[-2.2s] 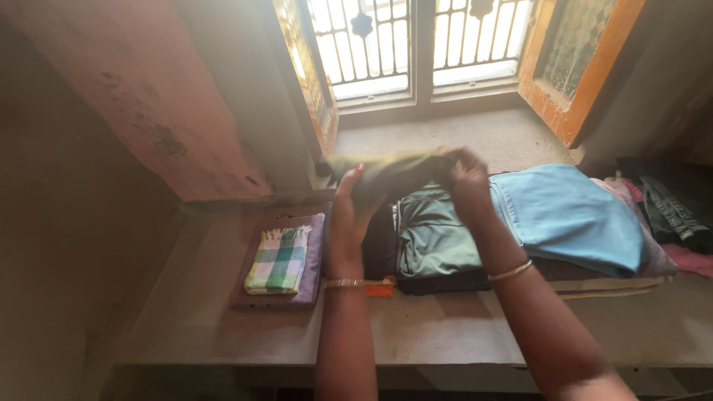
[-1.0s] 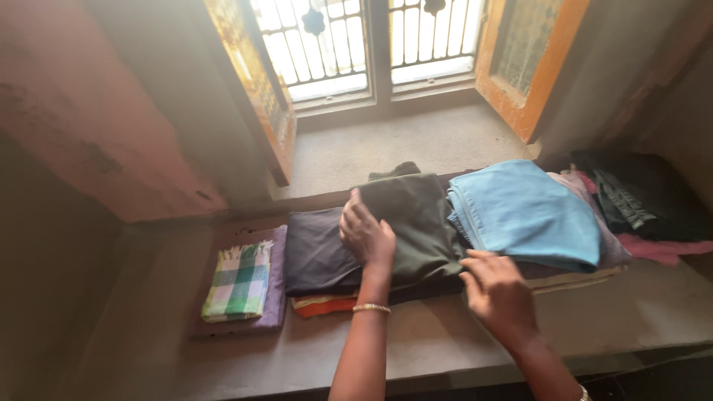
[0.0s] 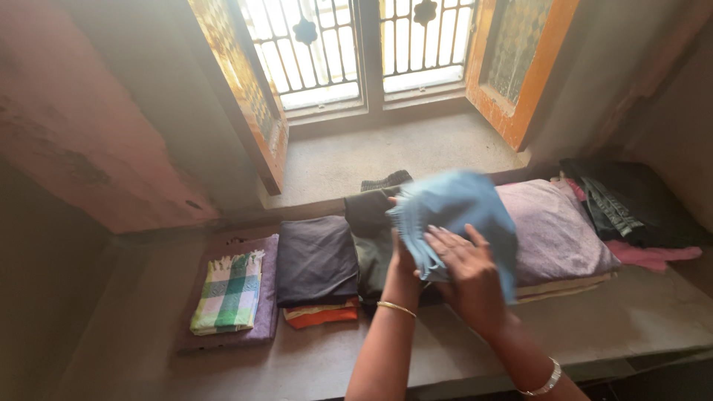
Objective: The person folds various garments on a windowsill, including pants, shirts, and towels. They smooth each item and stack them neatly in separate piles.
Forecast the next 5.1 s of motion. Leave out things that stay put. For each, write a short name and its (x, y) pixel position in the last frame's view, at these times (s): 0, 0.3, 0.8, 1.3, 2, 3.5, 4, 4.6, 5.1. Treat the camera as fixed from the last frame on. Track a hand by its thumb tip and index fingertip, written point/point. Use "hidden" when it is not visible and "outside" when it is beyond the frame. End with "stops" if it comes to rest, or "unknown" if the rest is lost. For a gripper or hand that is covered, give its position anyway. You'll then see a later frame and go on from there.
light blue folded garment: (457, 231) (409, 227) (404, 234) (409, 236) (404, 227) stops
dark gray folded garment: (316, 260) (316, 260) (316, 260) (316, 260) (316, 260) (316, 260) (316, 260) (303, 260) (302, 242)
left hand: (399, 208)/(434, 200) (344, 210)/(372, 205) (364, 211)/(345, 208) (390, 220)/(378, 197) (452, 244)/(434, 219) (438, 258)/(417, 222) (428, 264)/(412, 239) (290, 275)/(283, 277) (283, 275)/(284, 272)
right hand: (429, 270)/(430, 232) (398, 279)/(382, 239) (396, 296)/(372, 263) (432, 267)/(434, 235) (472, 234)/(478, 208) (409, 206)/(405, 185) (374, 210)/(377, 181) (300, 297)/(294, 253) (307, 266)/(305, 241)

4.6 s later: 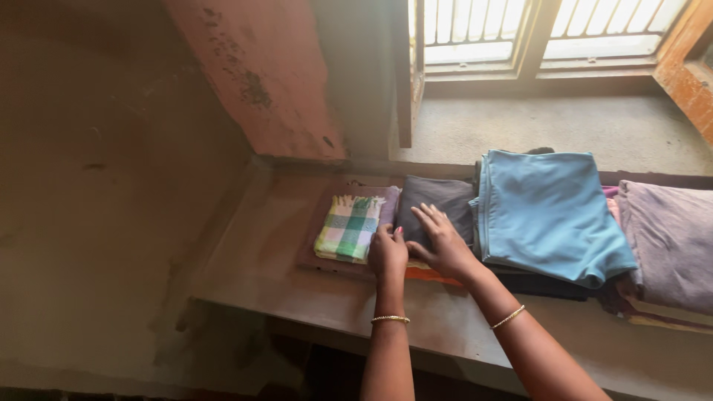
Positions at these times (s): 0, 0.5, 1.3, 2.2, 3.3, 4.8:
dark gray folded garment: (437, 212) (435, 195) (432, 205) (429, 213) (427, 220) (427, 220)
left hand: (399, 226)/(390, 226) (389, 224)/(389, 222) (393, 220)/(398, 242) (384, 224)/(392, 229) (377, 223)/(368, 206) (593, 238)/(582, 205)
right hand: (410, 248)/(416, 205) (422, 222)/(424, 197) (423, 238)/(422, 201) (399, 262)/(402, 214) (410, 214)/(418, 187) outside

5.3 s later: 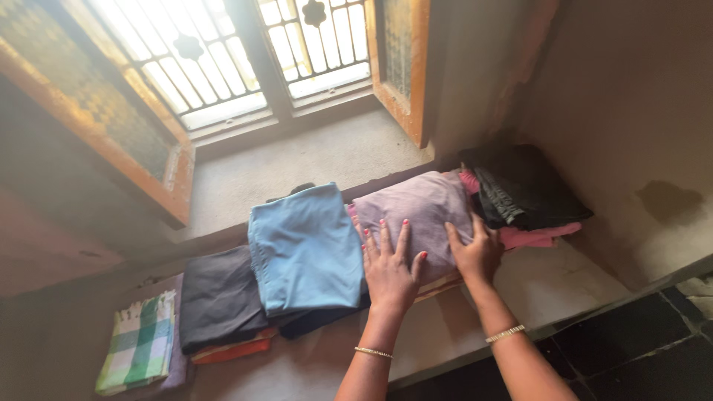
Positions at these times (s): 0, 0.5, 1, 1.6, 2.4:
black folded garment: (520, 187) (520, 187) (518, 185) (498, 195) (507, 197)
left hand: (425, 253)/(404, 219) (501, 216)/(479, 182) (531, 201)/(493, 175) (489, 263)/(470, 207) (492, 254)/(465, 218)
right hand: (447, 224)/(470, 211) (580, 220)/(570, 225) (555, 199)/(558, 195) (511, 184)/(520, 156) (495, 197)/(504, 170)

